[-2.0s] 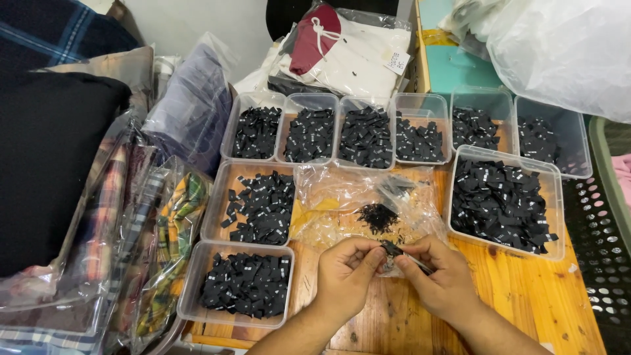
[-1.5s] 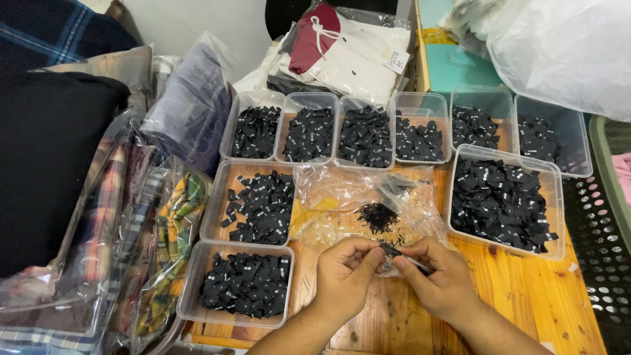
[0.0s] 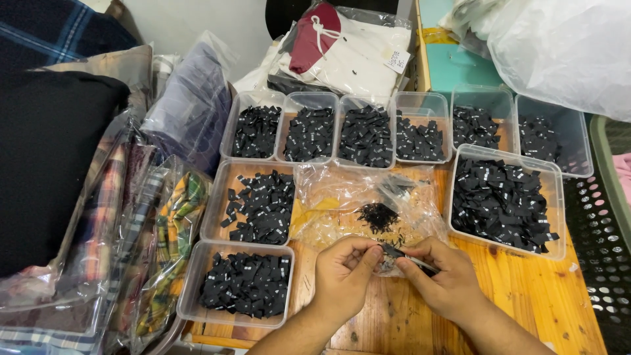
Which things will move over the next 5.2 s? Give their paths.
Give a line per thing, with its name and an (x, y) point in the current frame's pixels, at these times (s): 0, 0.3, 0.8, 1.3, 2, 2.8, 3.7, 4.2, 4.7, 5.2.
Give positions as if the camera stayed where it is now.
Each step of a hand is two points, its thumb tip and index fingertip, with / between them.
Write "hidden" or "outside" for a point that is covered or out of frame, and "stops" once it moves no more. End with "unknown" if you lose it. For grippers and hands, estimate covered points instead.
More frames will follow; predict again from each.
left hand: (379, 250)/(380, 249) (379, 250)/(381, 248) (377, 248)/(379, 247) (378, 250)/(380, 248) (375, 247)/(379, 247) (375, 247)/(379, 248) (376, 248)/(379, 247) (376, 247)/(379, 249) (375, 247)/(378, 248) (360, 247)/(378, 233)
right hand: (402, 263)/(406, 260) (401, 263)/(405, 258) (401, 261)/(405, 257) (400, 262)/(404, 259) (399, 261)/(402, 255) (398, 262)/(403, 258) (398, 263)/(403, 255) (397, 262)/(403, 256) (401, 260)/(405, 255) (404, 255)/(408, 240)

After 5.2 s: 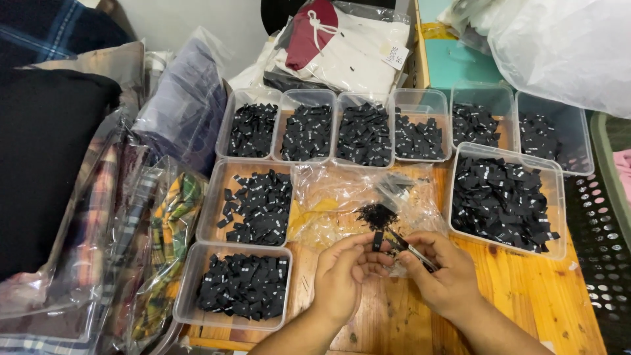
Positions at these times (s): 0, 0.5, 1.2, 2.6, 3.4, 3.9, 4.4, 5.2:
black thread snips: (414, 252) (413, 253) (410, 255) (504, 170) (518, 176) (507, 206) (421, 260) (426, 257)
small black fabric label: (378, 241) (380, 251) (291, 187) hidden hidden hidden hidden hidden
small black fabric label: hidden hidden hidden hidden (503, 175) (477, 205) (387, 251) (380, 251)
left hand: (359, 247)/(378, 234) (365, 258)/(379, 246) (313, 180)/(318, 171) (404, 271)/(405, 257) (389, 266)/(399, 251) (389, 257)/(396, 248) (391, 258)/(398, 245) (386, 256)/(388, 245)
right hand: (404, 256)/(407, 240) (403, 257)/(402, 234) (401, 263)/(406, 225) (502, 177)/(494, 162) (508, 180)/(510, 169) (477, 200)/(477, 210) (399, 258)/(396, 258) (397, 254)/(391, 250)

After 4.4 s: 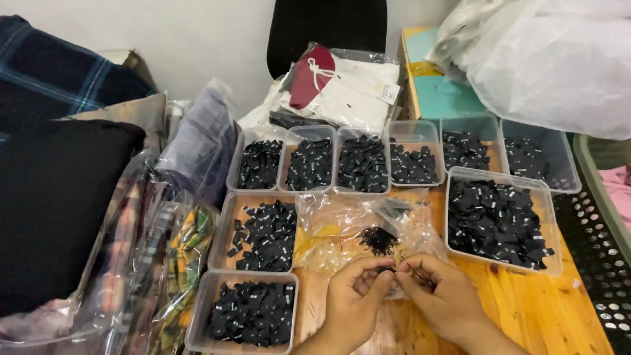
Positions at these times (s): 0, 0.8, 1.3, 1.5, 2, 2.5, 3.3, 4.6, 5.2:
black thread snips: (420, 277) (424, 274) (419, 277) (419, 279) (400, 271) (393, 279) (399, 284) stops
small black fabric label: (386, 269) (380, 269) (386, 272) (388, 271) (373, 261) (373, 264) (377, 270) stops
left hand: (390, 274)/(395, 262) (385, 273)/(386, 262) (389, 276)/(390, 265) (388, 276)/(390, 271) (369, 266)/(370, 259) (371, 268)/(373, 264) (372, 271)/(373, 267) stops
right hand: (399, 276)/(397, 277) (397, 272)/(392, 269) (396, 273)/(393, 274) (396, 274)/(393, 274) (398, 277)/(392, 263) (394, 286)/(392, 275) stops

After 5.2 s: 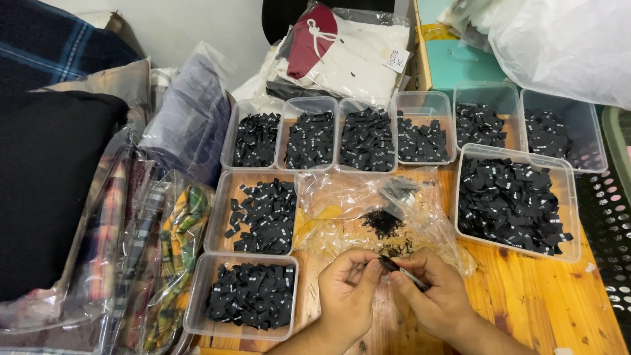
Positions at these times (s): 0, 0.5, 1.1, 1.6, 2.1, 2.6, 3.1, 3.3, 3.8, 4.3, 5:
black thread snips: (405, 273) (405, 274) (405, 273) (406, 274) (406, 273) (419, 265) (416, 264) (415, 260) (414, 262) (423, 258) (424, 255)
small black fabric label: (384, 260) (384, 261) (384, 261) (384, 262) (385, 260) (383, 257) (386, 262) (388, 265) (389, 259) (396, 265) (392, 254)
left hand: (378, 264)/(379, 259) (379, 264)/(380, 259) (379, 264)/(381, 260) (381, 265)/(382, 262) (381, 263)/(383, 262) (387, 264)/(387, 244) (392, 266)/(387, 237) (395, 271)/(389, 238) (385, 265)/(377, 240) (391, 268)/(383, 243) (387, 260)/(389, 252)
right hand: (397, 277)/(397, 266) (397, 277)/(397, 267) (396, 278)/(397, 267) (397, 278)/(397, 266) (396, 274)/(397, 268) (404, 270)/(406, 249) (403, 266)/(396, 254) (398, 264)/(394, 254) (398, 266)/(395, 262) (401, 263)/(401, 266) (402, 259)/(398, 247)

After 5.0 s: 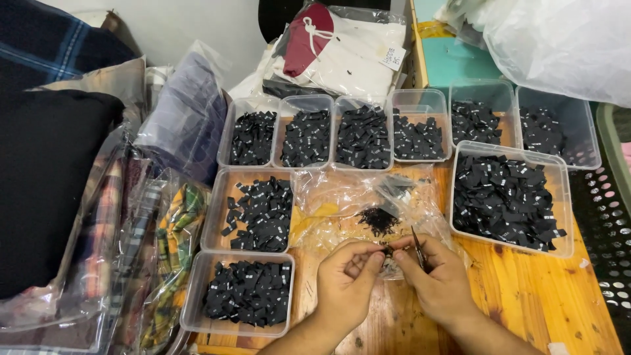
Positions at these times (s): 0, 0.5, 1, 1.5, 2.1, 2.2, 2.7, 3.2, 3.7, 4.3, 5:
black thread snips: (419, 251) (417, 250) (412, 247) (412, 251) (388, 258) stops
small black fabric label: (387, 250) (388, 253) (388, 253) (389, 254) (374, 248) (374, 248) (377, 252) stops
left hand: (382, 257)/(384, 249) (387, 259)/(388, 247) (383, 258)/(385, 257) (388, 263)/(391, 260) (371, 252)/(373, 249) (370, 252)/(373, 249) (374, 256)/(378, 254) stops
right hand: (397, 255)/(394, 244) (396, 256)/(393, 253) (397, 256)/(397, 259) (396, 259)/(395, 263) (400, 260)/(385, 267) (396, 264)/(383, 270) stops

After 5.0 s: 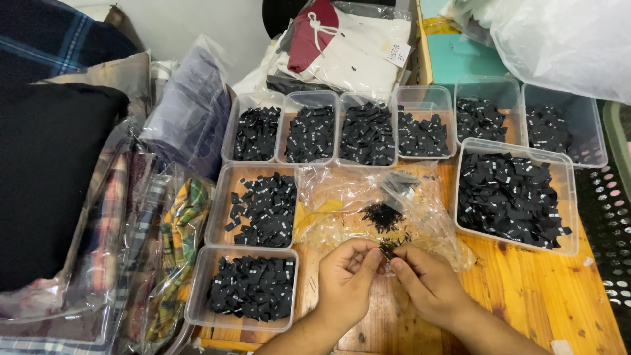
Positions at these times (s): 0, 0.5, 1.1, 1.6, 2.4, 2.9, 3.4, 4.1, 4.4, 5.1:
black thread snips: (391, 255) (391, 256) (392, 256) (391, 256) (391, 257) (392, 255) (400, 249) (420, 247) (426, 245) (425, 256)
small black fabric label: (384, 248) (383, 249) (383, 250) (383, 251) (383, 252) (385, 251) (383, 247) (392, 256) stops
left hand: (380, 252)/(382, 252) (380, 253)/(381, 252) (380, 253)/(381, 252) (382, 256)/(383, 257) (383, 257)/(385, 259) (383, 255)/(384, 255) (380, 252)/(383, 244) (397, 269)/(386, 229) (395, 264)/(393, 236) (387, 261)/(388, 270)
right hand: (395, 262)/(390, 266) (396, 262)/(391, 269) (395, 263)/(394, 271) (395, 264)/(395, 270) (393, 264)/(392, 270) (396, 260)/(394, 269) (405, 257)/(399, 270) (404, 255)/(403, 259) (410, 253)/(409, 256) (408, 259)/(408, 252)

